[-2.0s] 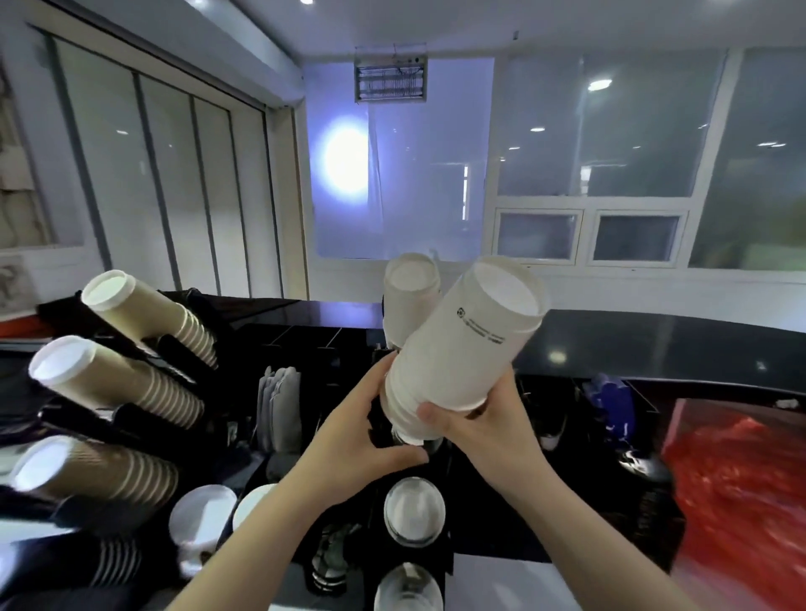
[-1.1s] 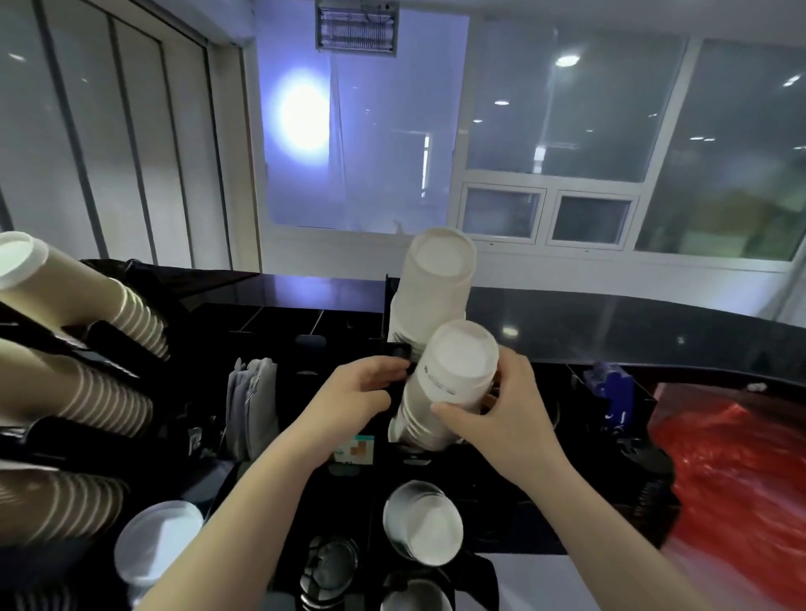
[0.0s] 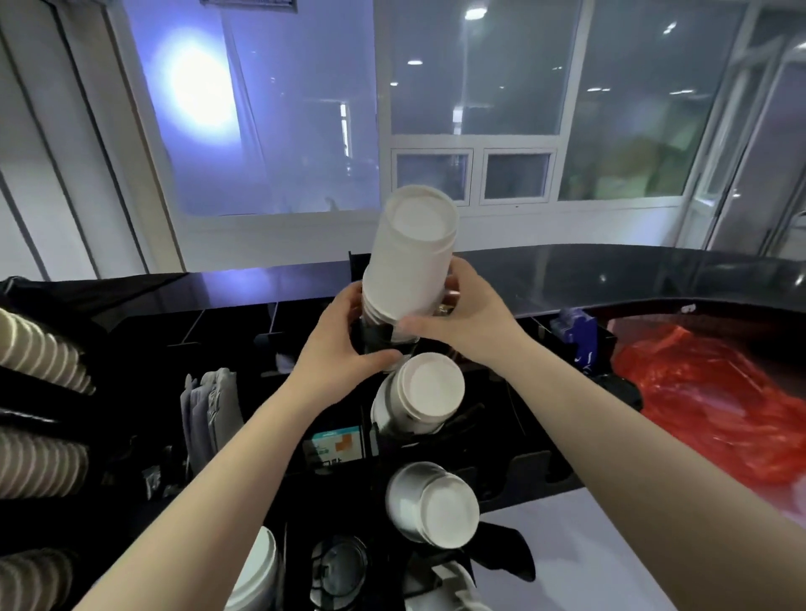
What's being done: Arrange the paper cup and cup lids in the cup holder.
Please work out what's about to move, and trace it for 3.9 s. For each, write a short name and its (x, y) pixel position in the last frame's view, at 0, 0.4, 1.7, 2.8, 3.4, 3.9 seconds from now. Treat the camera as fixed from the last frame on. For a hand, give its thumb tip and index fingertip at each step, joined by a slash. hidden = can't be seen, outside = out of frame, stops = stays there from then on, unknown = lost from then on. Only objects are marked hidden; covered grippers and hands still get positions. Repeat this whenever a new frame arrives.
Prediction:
tall stack of white paper cups: (411, 256) (406, 253) (501, 309) (472, 486) (436, 505) (442, 496)
left hand: (404, 356)/(379, 286) (396, 349)/(373, 290) (449, 420)/(386, 291) (359, 534)/(345, 466) (320, 546)/(317, 499) (342, 563)/(345, 522)
right hand: (396, 323)/(423, 263) (377, 314)/(392, 255) (437, 415)/(434, 336) (460, 518)/(517, 424) (427, 559)/(460, 476) (451, 557)/(480, 458)

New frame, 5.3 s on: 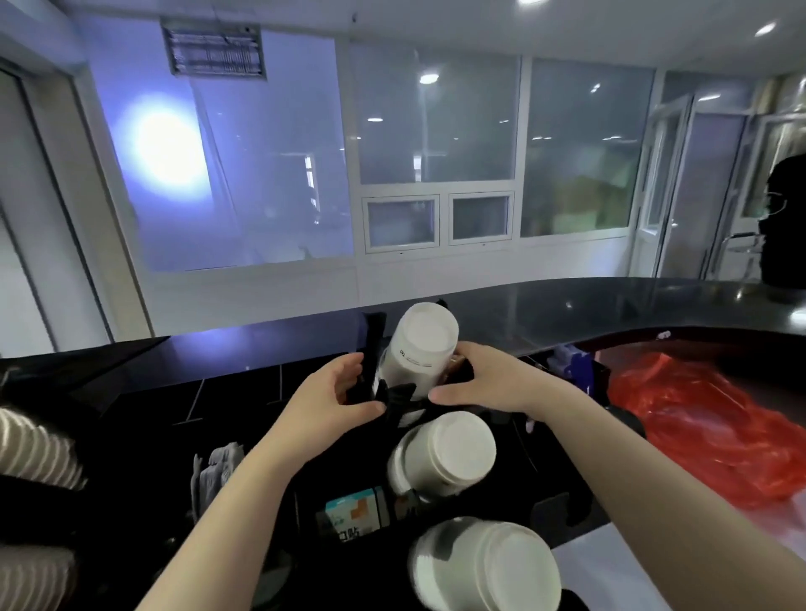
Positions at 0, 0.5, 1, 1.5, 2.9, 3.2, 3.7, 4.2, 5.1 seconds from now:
short stack of white paper cups with logo: (418, 345) (412, 340) (416, 326) (432, 308) outside outside outside outside outside
left hand: (383, 411)/(365, 354) (393, 401)/(382, 351) (399, 401)/(377, 353) (403, 374)/(384, 318) outside outside outside outside (454, 568)/(458, 566)
right hand: (426, 395)/(428, 364) (407, 377)/(409, 351) (416, 356)/(419, 327) (429, 338)/(435, 295) outside outside outside outside (521, 562)/(515, 576)

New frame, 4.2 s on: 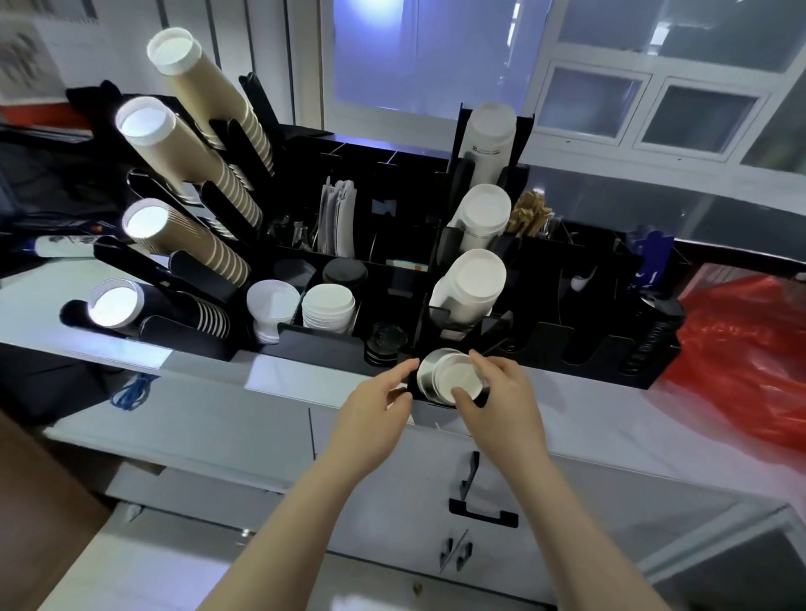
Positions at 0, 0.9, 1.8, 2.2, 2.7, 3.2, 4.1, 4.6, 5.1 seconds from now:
short stack of plain white paper cups: hidden (485, 306) (486, 292) (493, 278) (488, 359) (474, 374) (454, 379) (461, 388) (461, 388)
left hand: (404, 391)/(429, 356) (446, 274)/(452, 288) (454, 258)/(447, 272) (443, 252)/(454, 250) (466, 328)/(467, 322) (388, 362)/(396, 343) (378, 346)/(389, 333) (408, 277)/(420, 263) (432, 224)/(437, 217)
right hand: (456, 387)/(467, 347) (494, 306)/(487, 317) (509, 285)/(491, 283) (538, 256)/(535, 218) (496, 403)/(523, 323) (469, 402)/(492, 336) (437, 389)/(452, 338) (521, 277)/(503, 262) (513, 216)/(501, 220)

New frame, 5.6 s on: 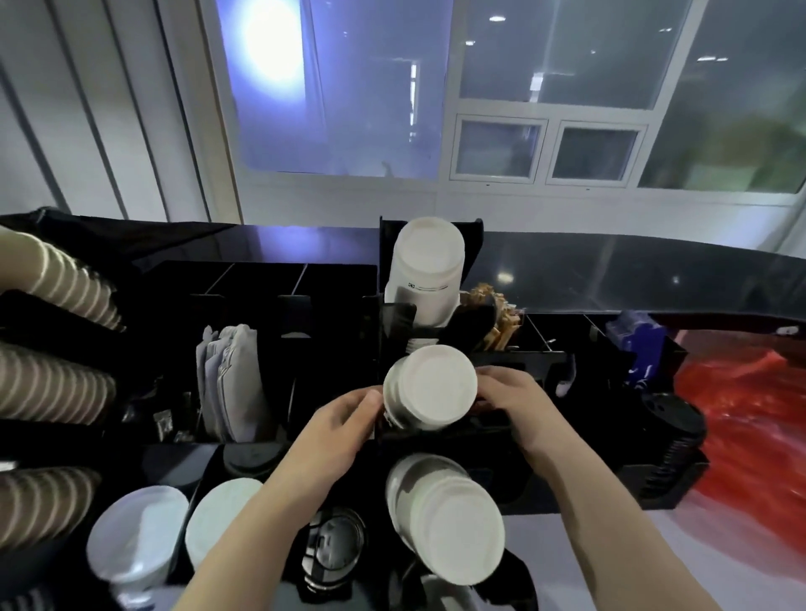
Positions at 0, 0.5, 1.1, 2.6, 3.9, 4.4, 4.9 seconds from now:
stack of white paper cups with logo: (426, 265) (426, 265) (429, 265) (423, 279) (429, 280) (428, 260) (468, 227)
left hand: (379, 395)/(405, 390) (398, 385)/(414, 385) (410, 277)/(401, 272) (407, 261)/(416, 283) (417, 270)/(413, 291) (404, 230)/(410, 257) (415, 283)/(404, 240)
right hand: (461, 377)/(448, 380) (452, 367)/(466, 396) (478, 282)/(467, 292) (457, 303)/(457, 304) (454, 287)/(444, 297) (459, 209)/(446, 278) (435, 253)/(475, 220)

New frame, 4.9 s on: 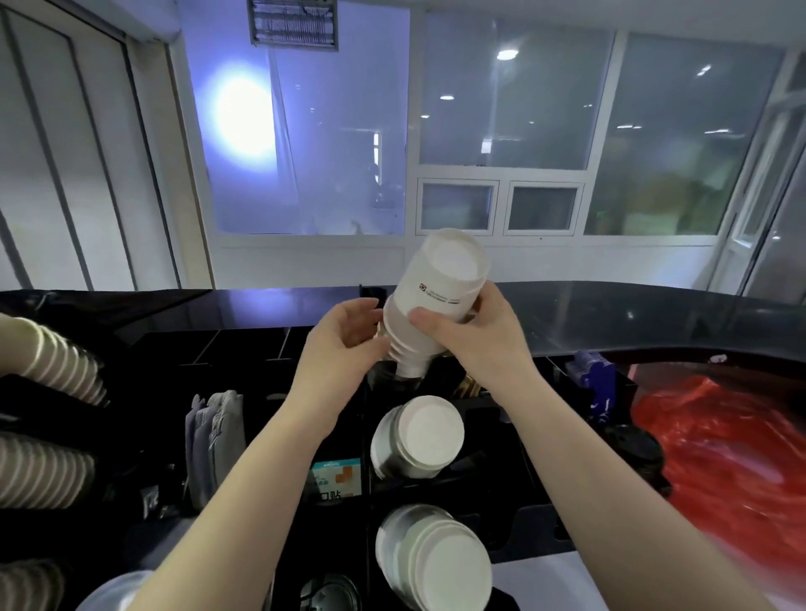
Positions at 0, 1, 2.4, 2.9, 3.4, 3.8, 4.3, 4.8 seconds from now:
stack of white paper cups with logo: (436, 292) (431, 296) (444, 262) (446, 295) (449, 306) (444, 290) (479, 335) (496, 472)
left hand: (394, 342)/(382, 305) (441, 356)/(406, 297) (431, 362)/(395, 293) (431, 363)/(411, 314) (416, 356)/(404, 315) (382, 353)/(362, 303) (354, 412)/(359, 367) (337, 481)/(351, 456)
right hand: (409, 317)/(441, 285) (401, 331)/(433, 267) (406, 294)/(439, 224) (411, 336)/(462, 259) (421, 341)/(469, 280) (411, 327)/(463, 265) (442, 376)/(549, 289) (448, 526)/(561, 418)

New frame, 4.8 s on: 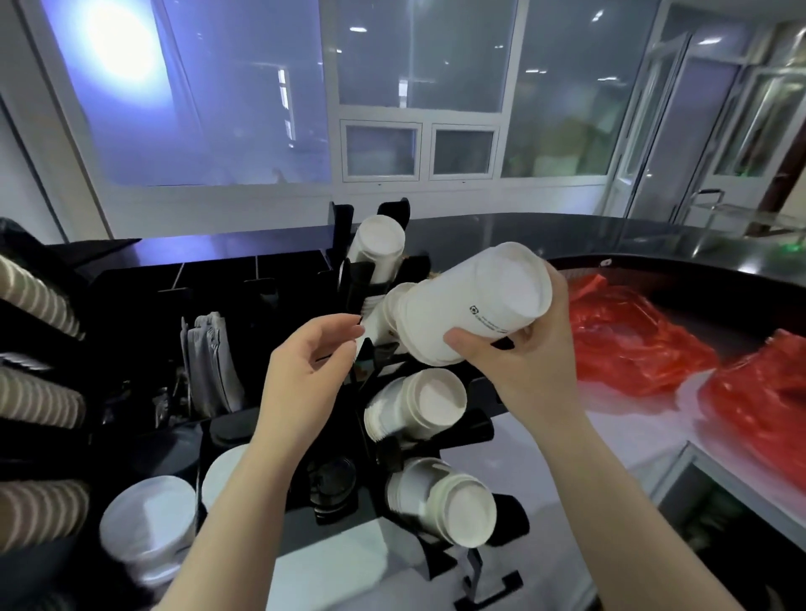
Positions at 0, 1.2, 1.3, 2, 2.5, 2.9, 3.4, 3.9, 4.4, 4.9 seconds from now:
stack of white paper cups with logo: (474, 304) (462, 505) stops
left hand: (351, 343)/(363, 318) (373, 547)/(385, 517) (370, 544)/(381, 515) (378, 463)/(390, 440) (424, 417)/(415, 372) (426, 409)/(406, 364) (359, 322)/(368, 303) (385, 311)/(387, 289) (360, 301)/(373, 276) (427, 321)/(440, 289)
right hand: (447, 337)/(515, 256) (465, 553)/(484, 461) (466, 545)/(482, 464) (506, 451)/(496, 442) (435, 399)/(426, 370) (440, 378)/(435, 366) (426, 301)/(427, 293) (414, 261)/(421, 252) (393, 272)/(385, 237) (453, 312)/(436, 284)

